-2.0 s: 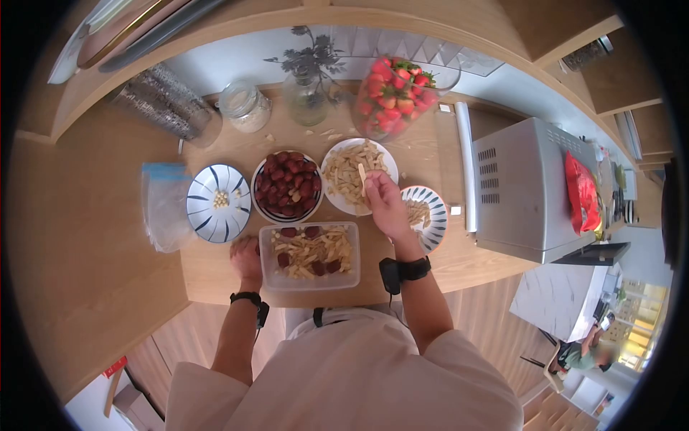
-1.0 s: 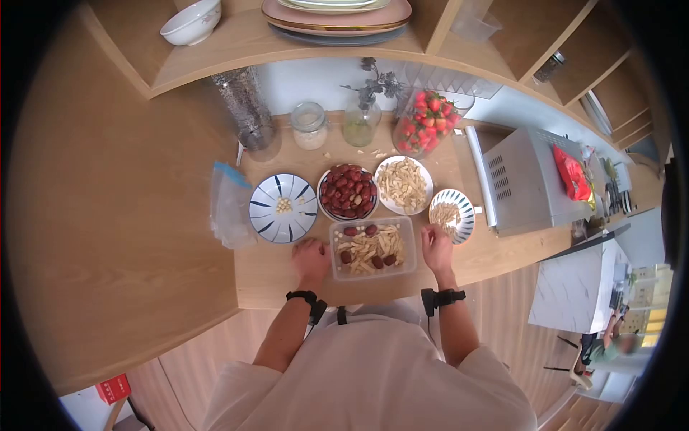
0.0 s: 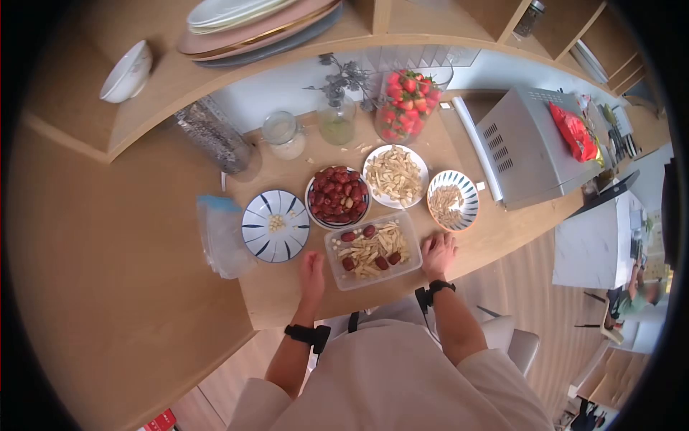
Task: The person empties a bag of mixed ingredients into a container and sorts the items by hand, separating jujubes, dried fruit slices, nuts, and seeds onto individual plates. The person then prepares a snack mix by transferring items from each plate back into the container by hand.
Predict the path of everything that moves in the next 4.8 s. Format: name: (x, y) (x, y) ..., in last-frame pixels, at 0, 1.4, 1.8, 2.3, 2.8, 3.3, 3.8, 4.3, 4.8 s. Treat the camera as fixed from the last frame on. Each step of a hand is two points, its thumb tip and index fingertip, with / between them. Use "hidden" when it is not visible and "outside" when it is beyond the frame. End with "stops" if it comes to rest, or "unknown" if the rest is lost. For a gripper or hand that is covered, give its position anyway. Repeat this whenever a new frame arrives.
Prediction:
small dark red jujube: hidden (324, 198) (311, 196) (345, 226) (372, 273) stops
oblong dark red jujube: hidden hidden hidden hidden hidden (321, 194) (319, 184) (354, 232) (369, 239)
left hand: (319, 254)/(321, 257) (328, 198)/(323, 187) (310, 192)/(312, 187) (343, 224)/(337, 220) (369, 261)/(363, 253) (335, 192)/(329, 184) (326, 183)/(321, 173) (350, 209)/(359, 220) (359, 247)/(358, 241)

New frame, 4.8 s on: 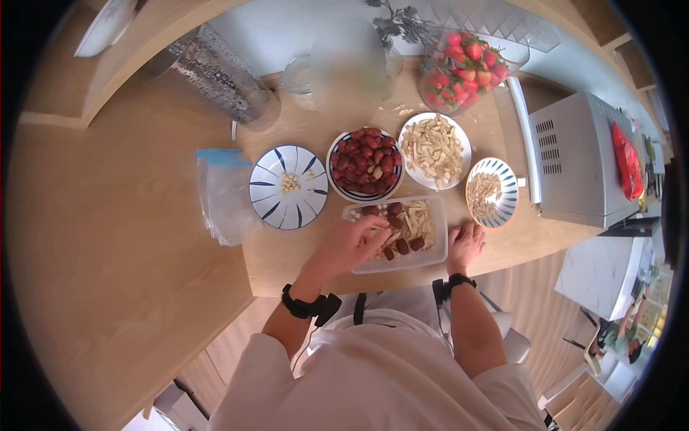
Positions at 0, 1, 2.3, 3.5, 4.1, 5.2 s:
pinch of small white seeds: hidden (290, 178) (354, 216) hidden hidden hidden
left hand: (384, 236)/(383, 226) (298, 184)/(286, 179) (356, 221)/(354, 210) (332, 212)/(326, 206) (309, 201)/(305, 192) (300, 203)/(301, 199)

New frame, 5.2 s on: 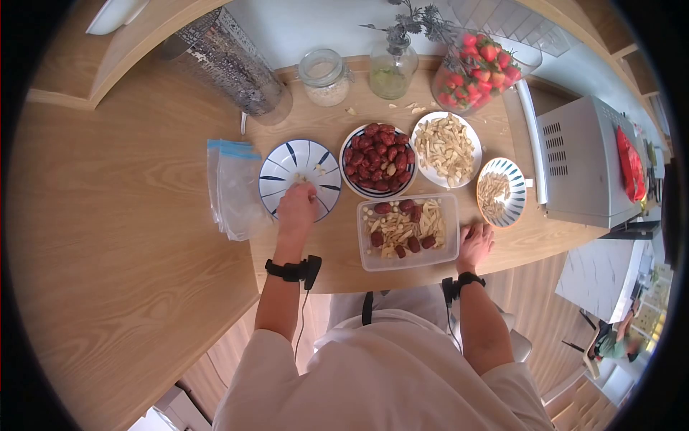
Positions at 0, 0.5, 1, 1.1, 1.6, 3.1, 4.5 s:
pinch of small white seeds: (305, 184) (308, 188) (352, 210) (375, 220) (397, 234) hidden hidden
left hand: (311, 199)/(312, 194) (314, 202)/(313, 197) (350, 208)/(348, 201) (371, 224)/(371, 216) (395, 241)/(396, 234) (342, 238)/(336, 252) (307, 230)/(306, 237)
right hand: (467, 227)/(472, 233) (467, 227)/(472, 233) (467, 226)/(472, 233) (467, 226)/(472, 232) (467, 227)/(472, 232) (470, 230)/(473, 234) (418, 166)/(418, 148)

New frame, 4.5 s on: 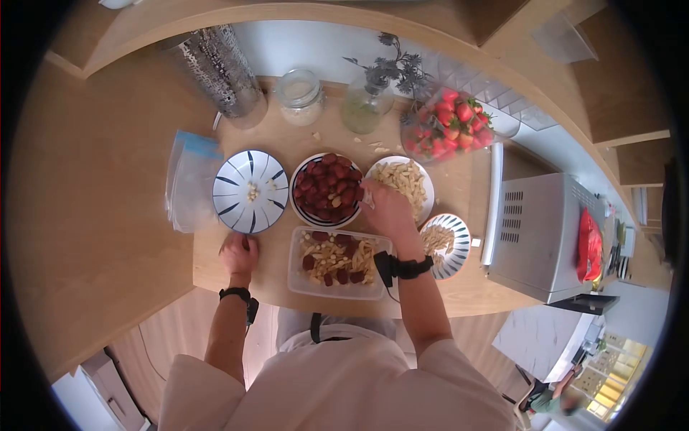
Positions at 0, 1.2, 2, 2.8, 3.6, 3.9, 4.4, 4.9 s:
clear rectangular plastic container: (338, 263) (338, 263) (338, 263) (338, 263) (367, 263) stops
plump dark red jujube: (360, 194) (393, 272) (402, 256) (426, 249) stops
right hand: (362, 205)/(367, 188) (376, 278)/(378, 258) (377, 276)/(383, 255) (391, 255)/(401, 254) (423, 214)/(432, 208) (416, 214)/(428, 192) (409, 209)/(414, 200) (412, 203)/(413, 197)

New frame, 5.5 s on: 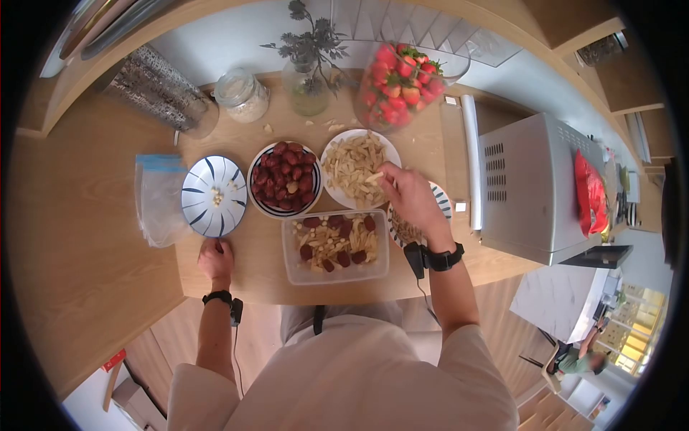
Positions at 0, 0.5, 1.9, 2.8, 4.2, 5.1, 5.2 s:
pale dried slice: (374, 177) (356, 229) hidden hidden hidden hidden hidden
thin pale dried slice: hidden hidden (366, 170) (366, 212) hidden hidden hidden
short pale dried slice: hidden hidden hidden hidden (361, 178) (361, 197) (343, 223)
right hand: (381, 182)/(381, 176) (368, 232)/(368, 229) (368, 171)/(372, 167) (368, 191)/(363, 199) (359, 186)/(362, 173) (359, 202)/(363, 205) (349, 220)/(353, 221)

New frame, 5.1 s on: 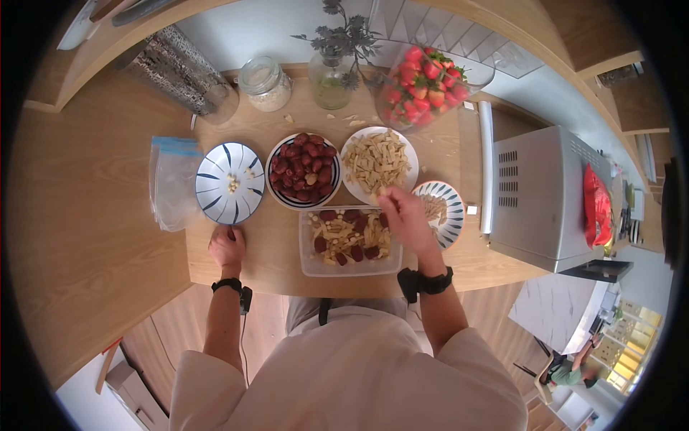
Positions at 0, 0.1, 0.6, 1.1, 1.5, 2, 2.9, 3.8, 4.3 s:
short pale dried slice: (382, 193) (363, 217) (335, 251) (325, 259) hidden hidden hidden hidden hidden
left hand: (234, 228)/(233, 235) (234, 228)/(232, 234) (234, 228)/(232, 235) (234, 229)/(233, 236) (235, 232)/(232, 239) (236, 234)/(233, 240) (240, 229)/(238, 237) (251, 230)/(249, 235) (252, 230)/(249, 235)
right hand: (380, 197)/(383, 201) (369, 215)/(373, 216) (336, 257)/(343, 253) (327, 265)/(334, 263) (336, 262)/(337, 260) (347, 267)/(345, 258) (413, 229)/(416, 220) (369, 179)/(363, 152) (375, 170)/(367, 157)

